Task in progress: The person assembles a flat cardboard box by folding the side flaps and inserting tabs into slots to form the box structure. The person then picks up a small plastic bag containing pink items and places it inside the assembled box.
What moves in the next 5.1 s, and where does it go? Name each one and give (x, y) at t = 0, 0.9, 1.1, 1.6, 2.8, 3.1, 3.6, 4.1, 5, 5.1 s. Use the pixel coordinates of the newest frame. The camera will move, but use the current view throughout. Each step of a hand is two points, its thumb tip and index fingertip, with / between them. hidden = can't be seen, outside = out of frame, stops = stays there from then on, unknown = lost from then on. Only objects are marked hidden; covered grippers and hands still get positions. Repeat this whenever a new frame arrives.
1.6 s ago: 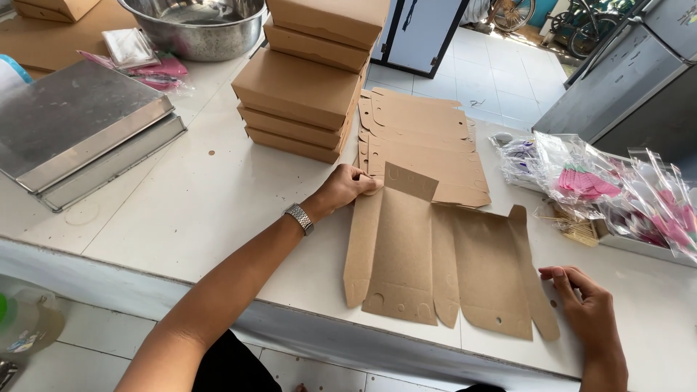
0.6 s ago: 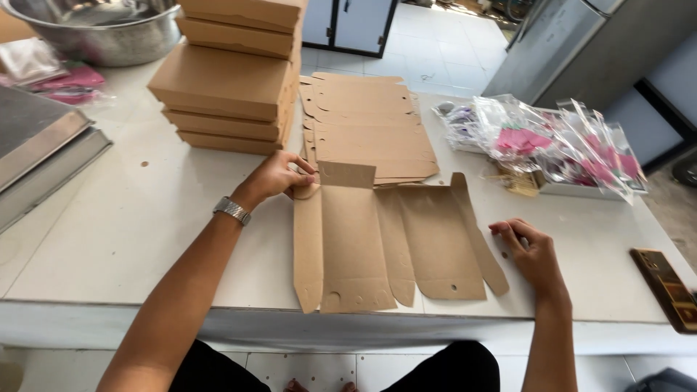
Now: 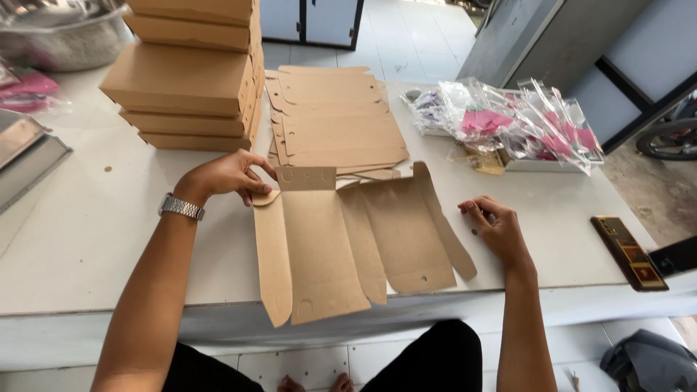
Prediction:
unfolded brown cardboard box blank: (359, 240) (356, 232) (346, 225) (333, 218) (322, 252) (295, 234) (325, 274) (360, 228) (327, 250) (328, 249)
left hand: (270, 191)/(275, 179) (265, 157)/(280, 133) (265, 141)/(269, 133) (385, 242)/(403, 238) (438, 315)/(417, 272) (397, 267)/(384, 259) (428, 268)/(425, 229) (325, 125)/(327, 114) (389, 248)/(399, 227) (388, 248)/(400, 226)
right hand: (467, 200)/(459, 212) (467, 200)/(460, 213) (466, 200)/(460, 212) (448, 284)/(432, 255) (466, 297)/(460, 284) (398, 331)/(387, 328) (334, 388)/(341, 328) (512, 289)/(489, 253) (416, 208)/(415, 196) (417, 203)/(418, 196)

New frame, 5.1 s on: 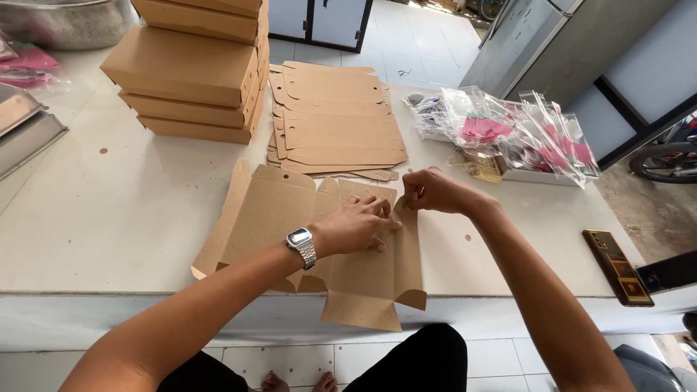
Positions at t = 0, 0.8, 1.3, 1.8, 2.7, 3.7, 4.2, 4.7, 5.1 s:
unfolded brown cardboard box blank: (321, 248) (322, 251) (322, 235) (324, 234) (321, 237) (311, 220) stops
left hand: (382, 250)/(395, 229) (394, 217)/(397, 211) (389, 217)/(394, 218) (401, 232)/(399, 236) (410, 212)/(408, 209) (329, 186)/(331, 163) (332, 185)/(334, 163) (334, 181)/(340, 171) (339, 184)/(344, 172)
right hand: (413, 207)/(414, 200) (410, 209)/(405, 203) (410, 239)/(407, 226) (423, 219)/(418, 209) (417, 203)/(413, 197) (372, 173)/(366, 147) (359, 186)/(357, 166) (361, 186)/(363, 171) (359, 189)/(365, 170)

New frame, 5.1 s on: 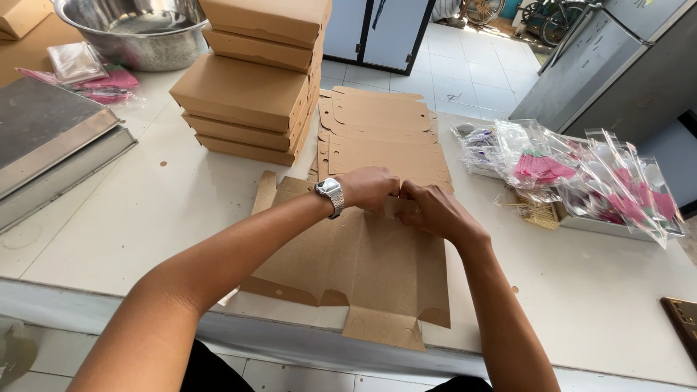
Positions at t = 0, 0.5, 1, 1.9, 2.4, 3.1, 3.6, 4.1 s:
unfolded brown cardboard box blank: (344, 250) (347, 254) (346, 262) (336, 275) (340, 286) (348, 279) (362, 286) (361, 280)
left hand: (377, 213)/(383, 202) (381, 211)/(384, 210) (374, 247)/(375, 238) (382, 246)/(385, 233) (401, 250)/(402, 241) (378, 238)/(388, 223) (364, 240)/(370, 218) (363, 238)/(366, 219)
right hand: (398, 222)/(406, 202) (409, 230)/(401, 217) (406, 257)/(397, 236) (404, 243)/(405, 242) (411, 225)/(408, 242) (417, 240)/(417, 247) (433, 208)/(430, 213) (389, 230)/(391, 217)

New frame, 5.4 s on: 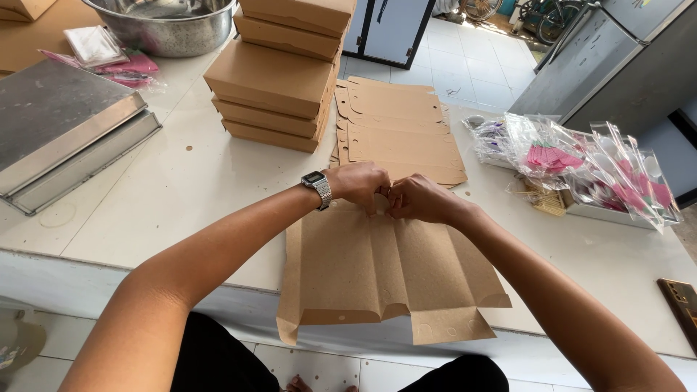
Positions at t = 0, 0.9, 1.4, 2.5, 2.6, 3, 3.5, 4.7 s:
unfolded brown cardboard box blank: (387, 261) (383, 262) (382, 268) (401, 276) (402, 277) (412, 226) (420, 229) (421, 232)
left hand: (369, 216)/(377, 201) (369, 215)/(372, 214) (363, 236)/(359, 240) (386, 223)/(379, 219) (385, 231)/(380, 225) (384, 188)/(386, 186) (386, 191)/(386, 192) (382, 195)/(386, 192)
right hand: (396, 216)/(395, 213) (386, 226)/(390, 219) (391, 250)/(384, 235) (454, 202)/(455, 197) (454, 202)/(455, 197) (526, 167)/(485, 172) (492, 188)/(492, 184) (544, 167)/(504, 162)

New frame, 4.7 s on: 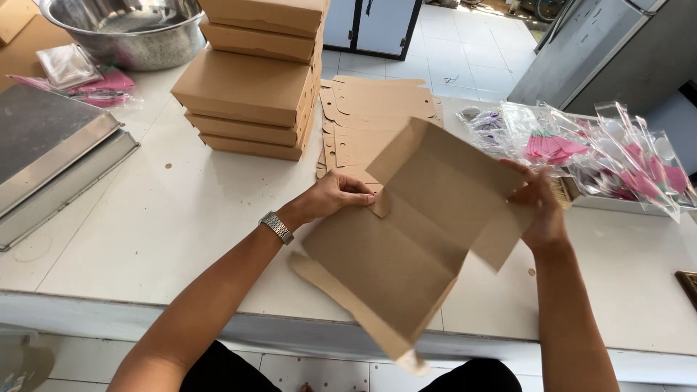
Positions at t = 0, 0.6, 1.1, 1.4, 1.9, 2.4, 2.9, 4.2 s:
unfolded brown cardboard box blank: (416, 237) (388, 257) (412, 282) (406, 286) (405, 289) (413, 286) (422, 282) (427, 279)
left hand: (372, 201)/(376, 198) (333, 221)/(347, 191) (360, 225)/(371, 187) (349, 221)/(352, 207) (339, 219)/(353, 211) (351, 224)/(358, 216) (345, 228)/(357, 219) (353, 222)/(353, 217)
right hand: (544, 161)/(501, 156) (493, 262)/(490, 231) (390, 217)/(381, 210) (378, 224)/(384, 218) (380, 227)/(385, 224) (386, 227)/(390, 222) (383, 226)/(377, 222) (373, 229)/(372, 215)

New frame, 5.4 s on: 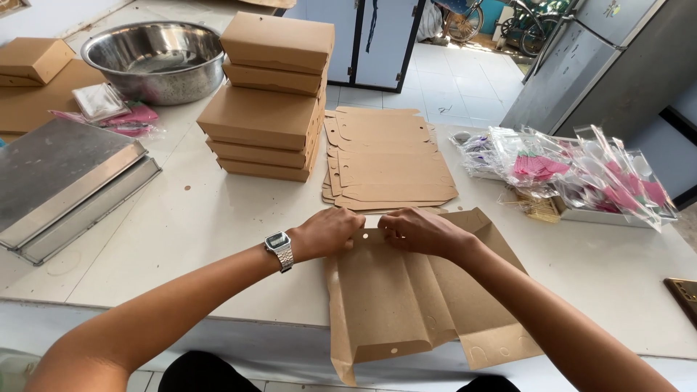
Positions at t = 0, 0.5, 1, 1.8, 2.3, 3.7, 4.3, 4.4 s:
unfolded brown cardboard box blank: (425, 285) (418, 298) (420, 292) (424, 299) (426, 295) (423, 320) (426, 326) (426, 327)
left hand: (347, 237)/(349, 234) (348, 242)/(353, 244) (342, 241)/(347, 240) (355, 259)/(372, 243) (367, 259)/(362, 244) (366, 253)/(364, 250) (378, 267)/(379, 262) (378, 268)/(380, 265)
right hand: (393, 239)/(390, 235) (390, 245)/(390, 242) (393, 246)/(391, 244) (377, 288)/(379, 251) (376, 253)/(376, 252) (391, 254)/(386, 260) (392, 267)/(398, 267) (389, 268)/(395, 267)

